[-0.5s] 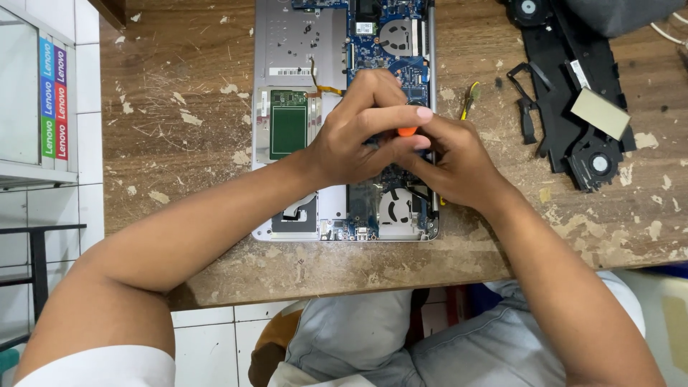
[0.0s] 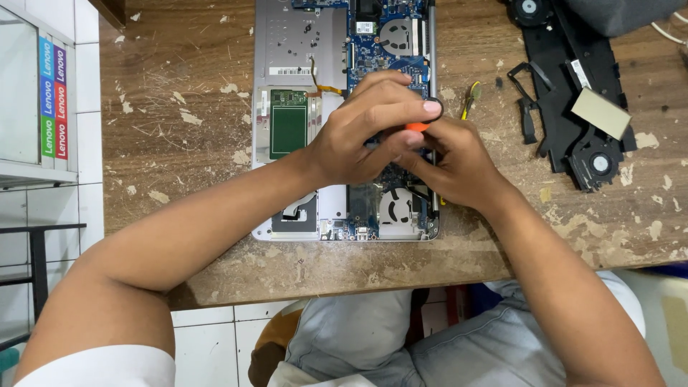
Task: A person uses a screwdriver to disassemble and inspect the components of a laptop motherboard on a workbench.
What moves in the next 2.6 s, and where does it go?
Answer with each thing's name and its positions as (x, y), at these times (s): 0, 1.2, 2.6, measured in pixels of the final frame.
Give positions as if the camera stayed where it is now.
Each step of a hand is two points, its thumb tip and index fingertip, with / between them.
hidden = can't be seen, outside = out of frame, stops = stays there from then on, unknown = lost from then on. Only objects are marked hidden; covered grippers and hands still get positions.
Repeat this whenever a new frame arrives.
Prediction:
orange screwdriver with black cap: (417, 126) (411, 109) (422, 110)
left hand: (418, 135)/(430, 110) (404, 114)/(438, 99) (420, 122)/(425, 107)

